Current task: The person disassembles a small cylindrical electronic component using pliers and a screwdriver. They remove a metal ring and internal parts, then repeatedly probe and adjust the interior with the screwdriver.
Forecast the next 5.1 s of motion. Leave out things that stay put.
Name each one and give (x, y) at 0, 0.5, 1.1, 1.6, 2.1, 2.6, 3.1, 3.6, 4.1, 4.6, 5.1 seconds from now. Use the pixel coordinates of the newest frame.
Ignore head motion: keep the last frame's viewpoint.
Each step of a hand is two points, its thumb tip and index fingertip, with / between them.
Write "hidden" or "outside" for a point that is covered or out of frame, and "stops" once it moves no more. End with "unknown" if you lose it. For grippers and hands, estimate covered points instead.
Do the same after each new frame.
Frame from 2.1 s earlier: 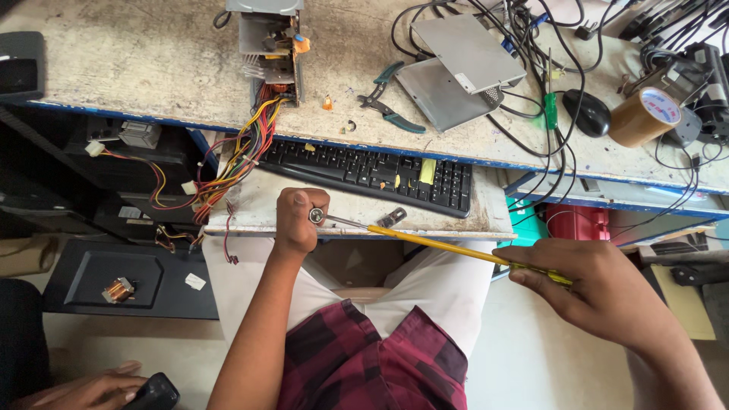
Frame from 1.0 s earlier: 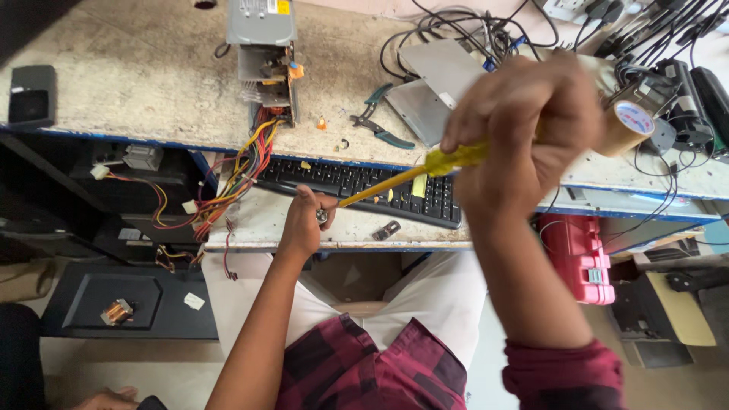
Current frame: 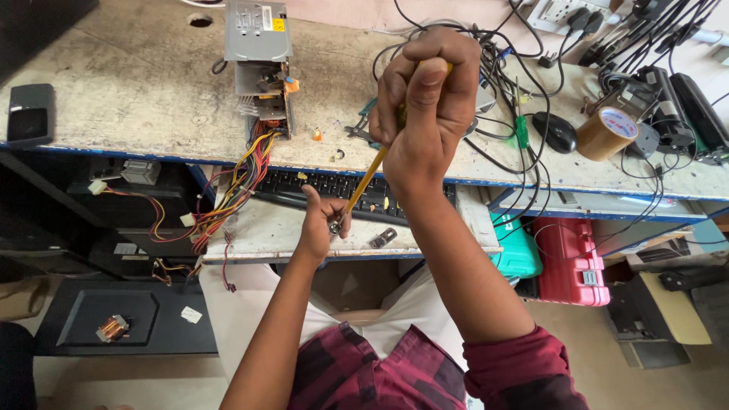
long yellow screwdriver: (379, 158) (373, 156) (363, 150) (360, 140) (359, 142) (350, 142) (359, 145) (348, 140) (358, 145) (351, 144) (339, 142)
green-handled screwdriver: (521, 117) (521, 117) (521, 117) (521, 117) (529, 123) (712, 58) hidden hidden (517, 12) outside outside
left hand: (302, 190)/(343, 229) (318, 198)/(355, 220) (332, 203)/(344, 216) (335, 201)/(345, 218) (336, 200)/(346, 218) (333, 196)/(345, 213) (338, 196)/(346, 213) (332, 195)/(344, 213) (335, 198)/(346, 216) (332, 197)/(343, 217) (327, 196)/(338, 215)
right hand: (438, 77)/(412, 65) (419, 70)/(394, 60) (381, 65)/(363, 37) (513, 131)/(526, 124) (489, 145)/(504, 124) outside/(663, 66) (457, 31)/outside (420, 67)/(399, 25) (445, 71)/(407, 19) (434, 80)/(410, 43) (516, 26)/outside

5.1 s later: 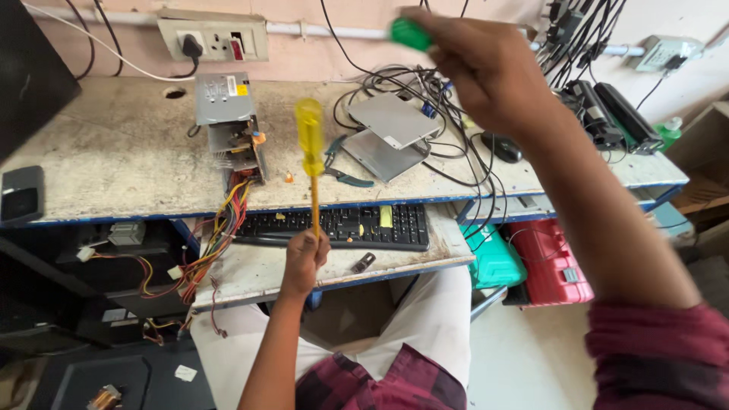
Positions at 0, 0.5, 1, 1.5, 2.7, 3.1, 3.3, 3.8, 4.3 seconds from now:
long yellow screwdriver: (313, 181) (270, 166) (282, 165) (353, 178) (493, 231) (494, 234) (494, 236) (480, 237) (379, 309)
green-handled screwdriver: (444, 46) (461, 142) (465, 135) stops
small silver cylindrical component: hidden (315, 259) (316, 260) (330, 268) (329, 290) (331, 292) (331, 294) (320, 289) (299, 275)
left hand: (308, 232)/(321, 249) (293, 228)/(310, 249) (296, 232)/(314, 253) (335, 275)/(333, 258) (340, 300)/(339, 277) (335, 300)/(345, 280) (330, 299)/(348, 288) (312, 297)/(338, 280) (298, 288)/(313, 263)
right hand: (440, 65)/(422, 35) (452, 147)/(449, 120) (249, 106)/(249, 37) (370, 116)/(352, 96) (629, 191)/(610, 176) (629, 191)/(595, 190) (624, 196)/(604, 184) (594, 204)/(576, 192) (410, 344)/(402, 324)

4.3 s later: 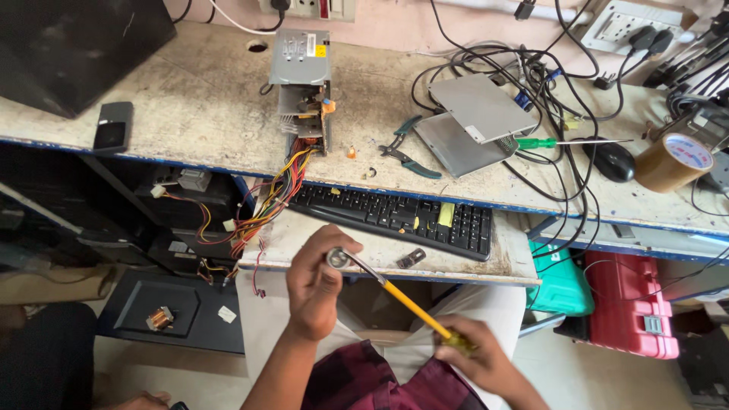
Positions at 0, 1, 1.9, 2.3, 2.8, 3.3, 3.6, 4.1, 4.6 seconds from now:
long yellow screwdriver: (413, 306) (406, 306) (434, 300) (419, 303) (464, 280) (493, 278) (474, 228) (424, 236) (421, 236)
small silver cylindrical component: (337, 259) (310, 225) (349, 246) (352, 258) (355, 271) (346, 277) (336, 239) (324, 228) (326, 226)
left hand: (333, 272)/(354, 248) (285, 226)/(314, 202) (353, 255)/(359, 232) (352, 267)/(366, 243) (351, 276)/(367, 259) (338, 274)/(349, 277) (326, 216)/(331, 237) (311, 205)/(326, 230) (323, 211)/(328, 226)
right hand: (437, 351)/(434, 328) (418, 337)/(410, 332) (438, 303)/(429, 296) (415, 301)/(409, 285) (441, 281)/(436, 265) (445, 283)/(439, 267) (395, 242)/(415, 236) (362, 227)/(392, 243) (360, 227)/(389, 243)

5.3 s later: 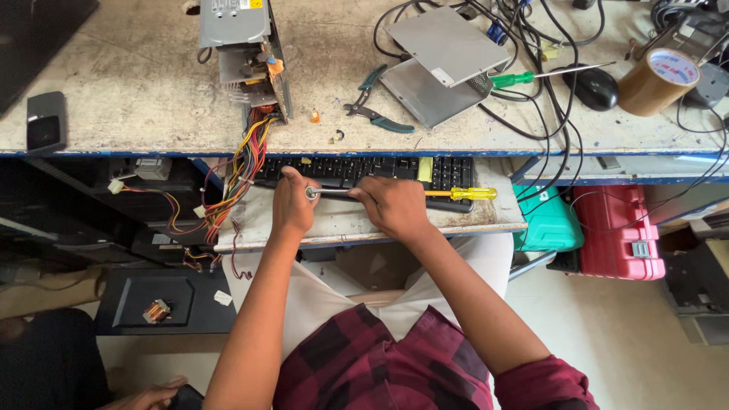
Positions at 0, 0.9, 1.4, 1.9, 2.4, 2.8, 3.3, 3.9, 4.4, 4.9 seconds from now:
long yellow screwdriver: (408, 192) (396, 200) (425, 195) (427, 197) (416, 206) (391, 233) (432, 209) (460, 155) (460, 158) (457, 183)
small silver cylindrical component: (311, 194) (298, 183) (319, 187) (321, 187) (317, 185) (310, 190) (324, 188) (323, 190) (324, 189) (331, 185)
left hand: (287, 168)/(313, 203) (246, 169)/(262, 166) (280, 159)/(327, 181) (291, 159)/(329, 189) (279, 160)/(324, 180) (267, 164)/(306, 197) (282, 166)/(334, 181) (287, 165)/(326, 202) (289, 163)/(329, 199) (305, 157)/(333, 179)
right hand: (353, 192)/(362, 193) (336, 188)/(350, 192) (363, 192)/(373, 195) (362, 193)/(374, 195) (356, 193)/(369, 199) (337, 205)/(349, 211) (358, 196)/(375, 201) (357, 179)/(380, 181) (357, 181)/(382, 182) (354, 184)/(374, 186)

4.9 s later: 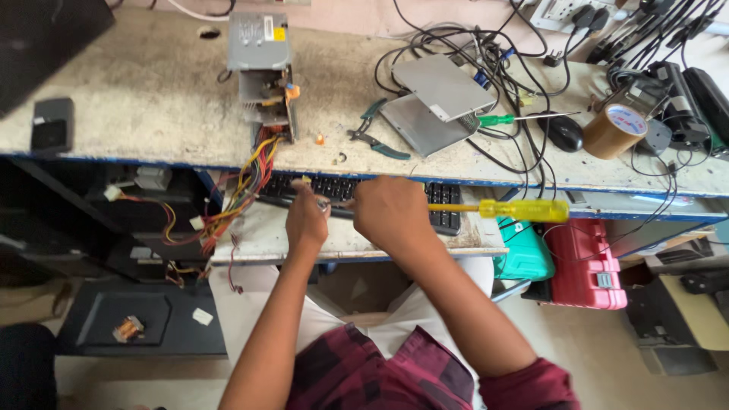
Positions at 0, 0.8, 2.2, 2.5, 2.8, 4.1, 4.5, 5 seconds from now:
long yellow screwdriver: (447, 207) (399, 269) (396, 272) (386, 273) (356, 266) (372, 253) (403, 251) (419, 241)
small silver cylindrical component: (323, 205) (313, 199) (311, 198) (306, 199) (292, 200) (301, 200) (313, 195) (320, 199)
left hand: (301, 176)/(325, 200) (282, 177)/(318, 206) (285, 174)/(316, 206) (272, 175)/(307, 206) (250, 188)/(292, 205) (269, 184)/(303, 205) (299, 180)/(320, 203) (306, 184)/(322, 207)
right hand: (349, 204)/(368, 207) (339, 222)/(351, 235) (334, 224)/(338, 224) (330, 225)/(336, 227) (318, 225)/(321, 226) (323, 213)/(325, 212) (345, 215)/(346, 211) (347, 210)/(349, 210)

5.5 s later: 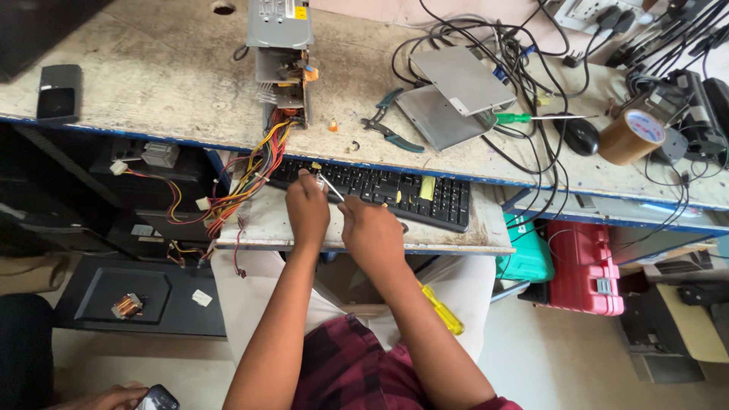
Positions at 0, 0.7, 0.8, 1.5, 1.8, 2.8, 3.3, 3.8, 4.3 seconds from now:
long yellow screwdriver: (393, 255) (407, 251) (404, 253) (398, 233) (399, 209) (432, 244) (436, 245) (435, 245) (442, 256)
small silver cylindrical component: (321, 182) (322, 185) (322, 185) (327, 190) (337, 199) (377, 247) (383, 265) (386, 271) (387, 281)
left hand: (306, 169)/(323, 195) (310, 168)/(320, 193) (308, 167)/(320, 193) (315, 172)/(326, 197) (330, 178)/(346, 202) (360, 240)/(374, 210) (365, 261)/(386, 235) (371, 266)/(390, 249) (365, 274)/(384, 261)
right hand: (342, 208)/(344, 212) (345, 207)/(349, 210) (346, 208)/(350, 211) (349, 195)/(353, 193) (350, 196)/(354, 176) (402, 239)/(408, 224) (433, 230)/(418, 237) (435, 231)/(419, 242) (424, 267)/(414, 249)

